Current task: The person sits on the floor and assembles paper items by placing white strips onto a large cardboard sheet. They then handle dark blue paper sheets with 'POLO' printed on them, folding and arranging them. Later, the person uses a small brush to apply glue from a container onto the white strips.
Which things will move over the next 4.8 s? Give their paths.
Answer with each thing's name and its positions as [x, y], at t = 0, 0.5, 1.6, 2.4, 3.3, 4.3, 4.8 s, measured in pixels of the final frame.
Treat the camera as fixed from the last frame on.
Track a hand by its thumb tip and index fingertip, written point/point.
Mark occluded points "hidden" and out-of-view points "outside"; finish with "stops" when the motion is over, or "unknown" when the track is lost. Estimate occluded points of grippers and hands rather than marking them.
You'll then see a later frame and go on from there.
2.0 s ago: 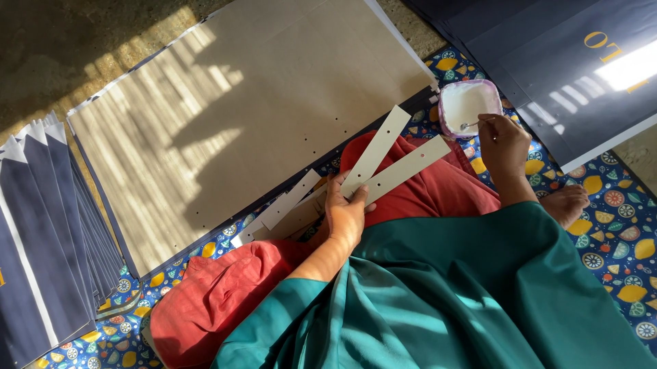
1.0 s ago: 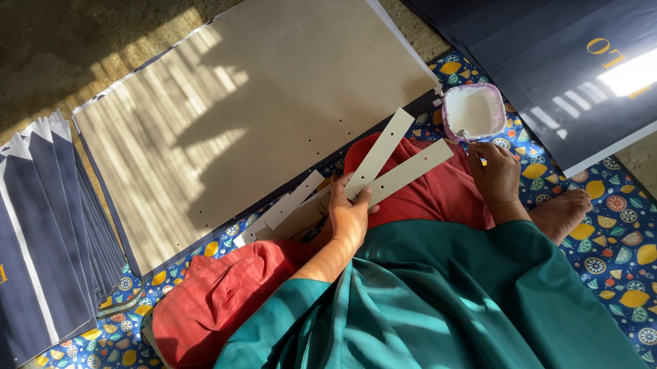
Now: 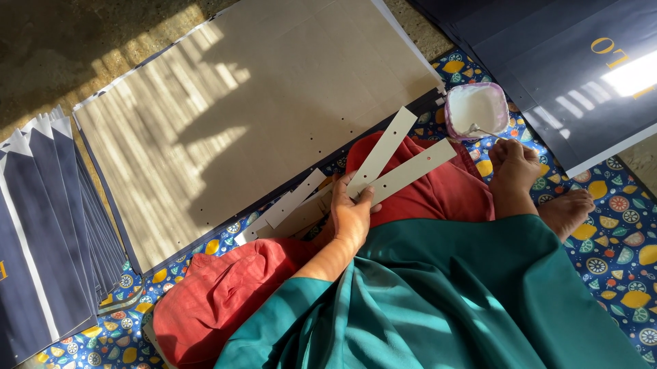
white cardboard strip with holes: [382, 152] [383, 151] [383, 149] [383, 149] [388, 152] [346, 170] [328, 176]
white cardboard strip with holes: [410, 171] [410, 170] [412, 169] [411, 168] [406, 174] [364, 185] [343, 196]
small glue brush: [487, 132] [512, 131] [515, 84] [538, 81] [444, 161] [370, 195] [371, 197]
left hand: [371, 188]/[358, 174] [373, 188]/[357, 173] [374, 185]/[359, 170] [375, 184]/[359, 171] [374, 189]/[364, 175] [328, 208]/[321, 194] [313, 216]/[304, 203]
right hand: [508, 141]/[514, 146] [532, 139]/[535, 142] [539, 88]/[526, 84] [558, 94]/[565, 96] [461, 161]/[463, 164] [385, 191]/[388, 193] [391, 195]/[390, 193]

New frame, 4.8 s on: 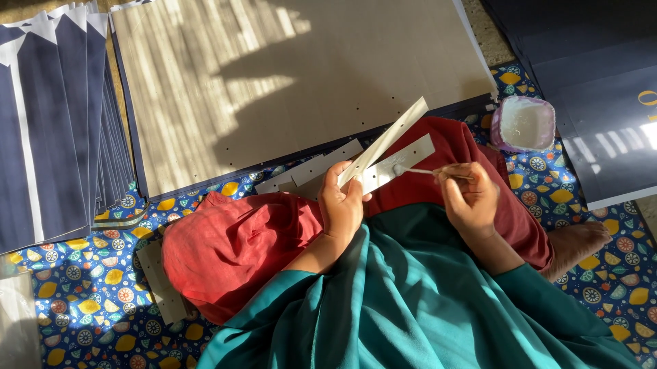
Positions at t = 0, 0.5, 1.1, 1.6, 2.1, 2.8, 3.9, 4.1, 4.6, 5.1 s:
white cardboard strip with holes: [384, 141] [377, 143] [377, 146] [377, 144] [375, 142] [377, 145] [389, 161] [390, 166] [407, 173] [408, 173]
white cardboard strip with holes: [393, 165] [395, 165] [392, 168] [397, 165] [397, 163] [394, 169] [422, 189] [427, 191] [409, 207] [417, 208]
small glue brush: [423, 171] [409, 181] [423, 158] [398, 176] [426, 172] [430, 161] [390, 188] [393, 188] [413, 183] [432, 169]
left hand: [358, 177]/[352, 162] [354, 178]/[348, 164] [351, 181]/[346, 166] [353, 180]/[347, 164] [350, 179]/[344, 164] [352, 180]/[345, 164] [372, 188]/[366, 170] [372, 192]/[367, 173] [383, 194]/[383, 176] [381, 197]/[382, 178]
right hand: [445, 174]/[445, 172] [430, 185]/[427, 184] [440, 159]/[438, 156] [414, 176]/[413, 178] [440, 180]/[439, 175] [444, 164]/[442, 161] [397, 202]/[399, 206] [404, 202]/[405, 205] [431, 186]/[426, 190] [439, 175]/[433, 174]

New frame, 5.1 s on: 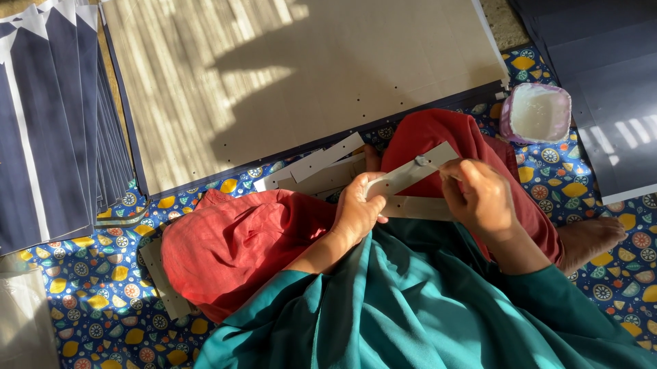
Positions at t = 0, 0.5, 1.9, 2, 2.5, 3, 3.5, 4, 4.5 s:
white cardboard strip with holes: [422, 208] [410, 207] [425, 207] [425, 207] [425, 206] [407, 205] [408, 203] [411, 204] [422, 204]
small glue brush: [438, 168] [410, 188] [441, 173] [449, 169] [440, 161] [414, 192] [414, 188] [417, 187] [431, 179]
right hand: [445, 175]/[439, 174] [429, 192]/[423, 196] [455, 174]/[465, 163] [466, 167]/[461, 166] [451, 164]/[447, 165] [431, 197]/[426, 202] [431, 187]/[430, 183] [434, 186]/[427, 186] [445, 179]/[455, 169]

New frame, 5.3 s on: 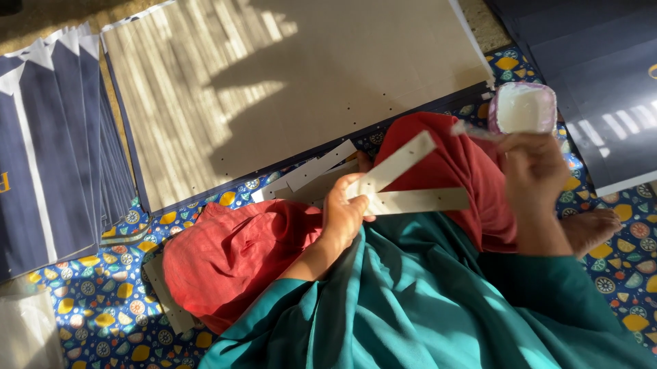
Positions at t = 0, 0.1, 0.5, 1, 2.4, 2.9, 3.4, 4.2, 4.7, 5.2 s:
white cardboard strip with holes: [392, 166] [388, 160] [277, 111] [217, 134] outside hidden hidden outside outside [258, 41]
white cardboard strip with holes: [417, 201] [415, 193] [323, 126] [280, 131] hidden hidden hidden [340, 20] [329, 49] [337, 69]
small glue brush: [485, 135] [530, 116] hidden hidden hidden hidden hidden hidden hidden hidden
left hand: [366, 197]/[365, 175] [362, 194]/[359, 173] [279, 162]/[260, 148] [241, 192]/[216, 183] outside unknown
right hand: [518, 146]/[509, 145] [549, 128]/[544, 128] [549, 128]/[595, 131] [311, 200]/[301, 180] unknown

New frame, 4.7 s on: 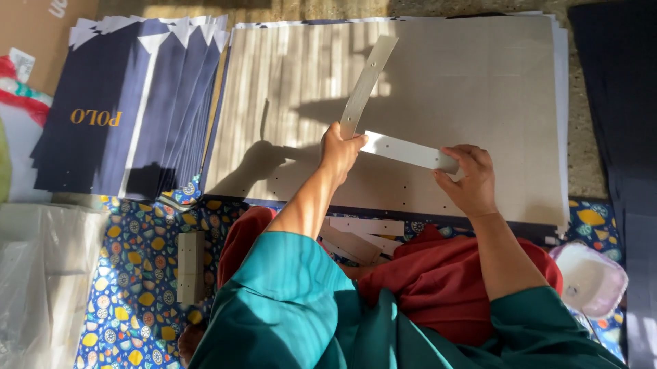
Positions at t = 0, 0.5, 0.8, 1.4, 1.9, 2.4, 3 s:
white cardboard strip with holes: [365, 85] [351, 116] [340, 138] [343, 151] [394, 162] [395, 175] [396, 177]
white cardboard strip with holes: [410, 153] [410, 169] [414, 159] [437, 172] [430, 206] stops
left hand: [366, 133]/[353, 132] [360, 163]/[352, 160] [366, 172]/[360, 176] [371, 184]/[362, 191] [391, 198]/[377, 196] [394, 200]/[376, 189] [394, 201]/[376, 187]
right hand: [438, 166]/[444, 145] [464, 189]/[478, 177] [411, 202]/[414, 198] [473, 189]/[473, 185] [465, 203]/[465, 200] stops

